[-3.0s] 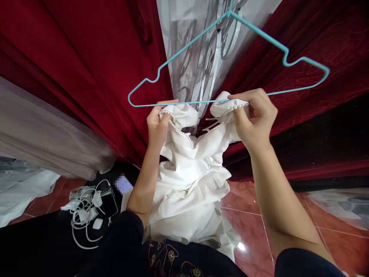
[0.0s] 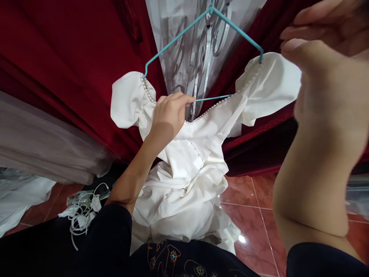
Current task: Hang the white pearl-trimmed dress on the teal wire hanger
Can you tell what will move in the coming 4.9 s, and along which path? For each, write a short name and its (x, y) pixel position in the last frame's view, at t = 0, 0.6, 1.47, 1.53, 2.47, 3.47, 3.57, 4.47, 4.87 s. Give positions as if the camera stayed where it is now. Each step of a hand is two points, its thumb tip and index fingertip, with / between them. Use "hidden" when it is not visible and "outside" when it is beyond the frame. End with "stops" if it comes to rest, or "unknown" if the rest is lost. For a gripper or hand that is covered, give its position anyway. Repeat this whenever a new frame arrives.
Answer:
teal wire hanger: (208, 62) (208, 62) (202, 62) (202, 62) (189, 60) (220, 66) (219, 66) (211, 60) (208, 59)
left hand: (178, 107)/(195, 105) (146, 80)/(148, 66) (141, 101)/(143, 100) (156, 106)/(158, 99) (155, 94)/(158, 96) (111, 79)/(103, 81) (120, 68)/(112, 65) (180, 107)/(199, 104) (181, 106)/(199, 106)
right hand: (268, 59)/(276, 33) (206, 110)/(197, 102) stops

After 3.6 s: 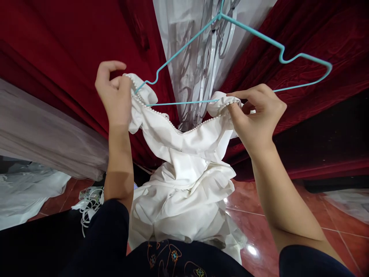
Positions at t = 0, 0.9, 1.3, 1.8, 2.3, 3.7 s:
white pearl-trimmed dress: (186, 173) (192, 169) stops
teal wire hanger: (225, 68) (217, 63) (214, 62) (214, 63) (215, 66) (205, 64)
left hand: (130, 73)/(123, 70) (186, 108)/(204, 106) (186, 108)/(204, 108) (184, 109)/(203, 108) (192, 109)/(206, 104) (163, 104)/(167, 105)
right hand: (230, 99)/(225, 99) (303, 95)/(317, 87) (326, 49)/(335, 32) (287, 55)/(299, 36) (205, 114)/(202, 105) (255, 81)/(272, 55)

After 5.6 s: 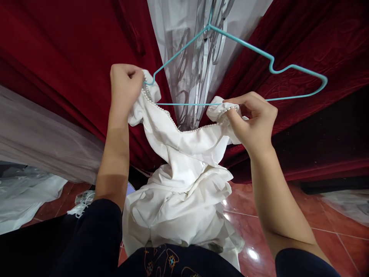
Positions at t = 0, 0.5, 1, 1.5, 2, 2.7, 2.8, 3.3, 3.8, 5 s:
teal wire hanger: (219, 71) (216, 71) (213, 71) (207, 71) (208, 72) (207, 71) (207, 71) (207, 71) (202, 72) (210, 75)
left hand: (139, 78)/(144, 78) (181, 104)/(196, 99) (179, 111)/(197, 106) (176, 113)/(195, 107) (178, 114)/(197, 111) (150, 90)/(140, 85) (146, 82)/(142, 78) (131, 106)/(134, 105) (171, 111)/(183, 106) (173, 122)/(185, 127)
right hand: (227, 107)/(223, 109) (227, 104)/(225, 107) (315, 85)/(342, 73) (306, 60)/(336, 41) (266, 45)/(277, 27) (202, 114)/(194, 107) (201, 113)/(193, 107) (208, 112)/(196, 108) (205, 113)/(200, 102) (228, 109)/(220, 107)

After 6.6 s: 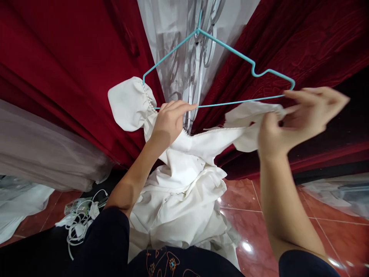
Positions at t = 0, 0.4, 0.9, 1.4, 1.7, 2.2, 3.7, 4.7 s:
teal wire hanger: (203, 73) (198, 74) (197, 74) (200, 77) (200, 75) (194, 77) (211, 76) (209, 76)
left hand: (178, 113)/(197, 110) (175, 114)/(195, 111) (177, 115)/(197, 113) (179, 116)/(197, 115) (158, 95)/(152, 65) (130, 107)/(130, 110) (166, 116)/(176, 112) (94, 69)/(97, 80)
right hand: (272, 110)/(284, 93) (275, 68)/(268, 60) (263, 62)/(270, 49) (192, 118)/(189, 107) (197, 115)/(189, 110) (199, 119)/(189, 109) (229, 125)/(221, 123) (219, 106)/(216, 110)

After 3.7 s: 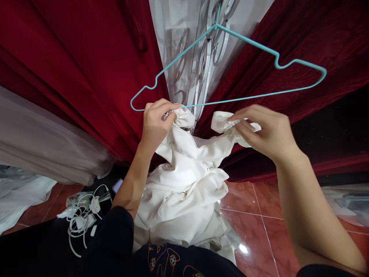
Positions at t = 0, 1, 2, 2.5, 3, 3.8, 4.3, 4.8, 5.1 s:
teal wire hanger: (222, 73) (220, 74) (212, 72) (208, 71) (208, 70) (206, 71) (210, 71) (206, 71) (206, 73)
left hand: (171, 114)/(182, 110) (101, 62)/(103, 74) (184, 108)/(198, 110) (184, 108)/(197, 111) (182, 110)/(195, 112) (183, 110)/(196, 112) (182, 106)/(195, 104) (117, 74)/(127, 74) (122, 98)/(124, 109)
right hand: (236, 125)/(229, 123) (228, 106)/(224, 110) (276, 111)/(281, 102) (317, 85)/(319, 79) (290, 56)/(280, 48) (284, 40)/(297, 11) (199, 114)/(196, 102) (202, 114)/(191, 108) (203, 112)/(194, 108)

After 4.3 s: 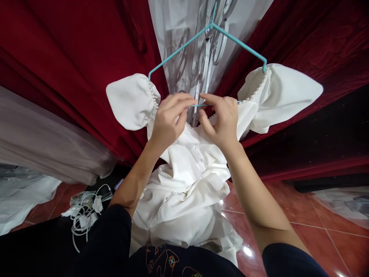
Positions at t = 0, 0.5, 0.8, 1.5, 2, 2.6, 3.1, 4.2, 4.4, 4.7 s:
white pearl-trimmed dress: (187, 173) (184, 171) (183, 171) (185, 176) (189, 175) (189, 175) (188, 179) (180, 179) (179, 180) (180, 177)
teal wire hanger: (208, 71) (204, 71) (204, 73) (197, 72) (204, 72) (207, 71) (219, 74) (209, 74) stops
left hand: (181, 106)/(194, 104) (116, 76)/(126, 76) (122, 100)/(125, 110) (168, 115)/(179, 107) (173, 114)/(182, 114) (173, 114)/(186, 111) (173, 115)/(188, 113) (108, 117)/(94, 111) (103, 90)/(92, 69) (87, 85)/(83, 66)
right hand: (199, 114)/(195, 102) (200, 115)/(190, 109) (202, 112)/(193, 108) (201, 113)/(190, 110) (222, 109)/(219, 100) (315, 68)/(314, 58) (262, 119)/(258, 116) (210, 116)/(204, 112) stops

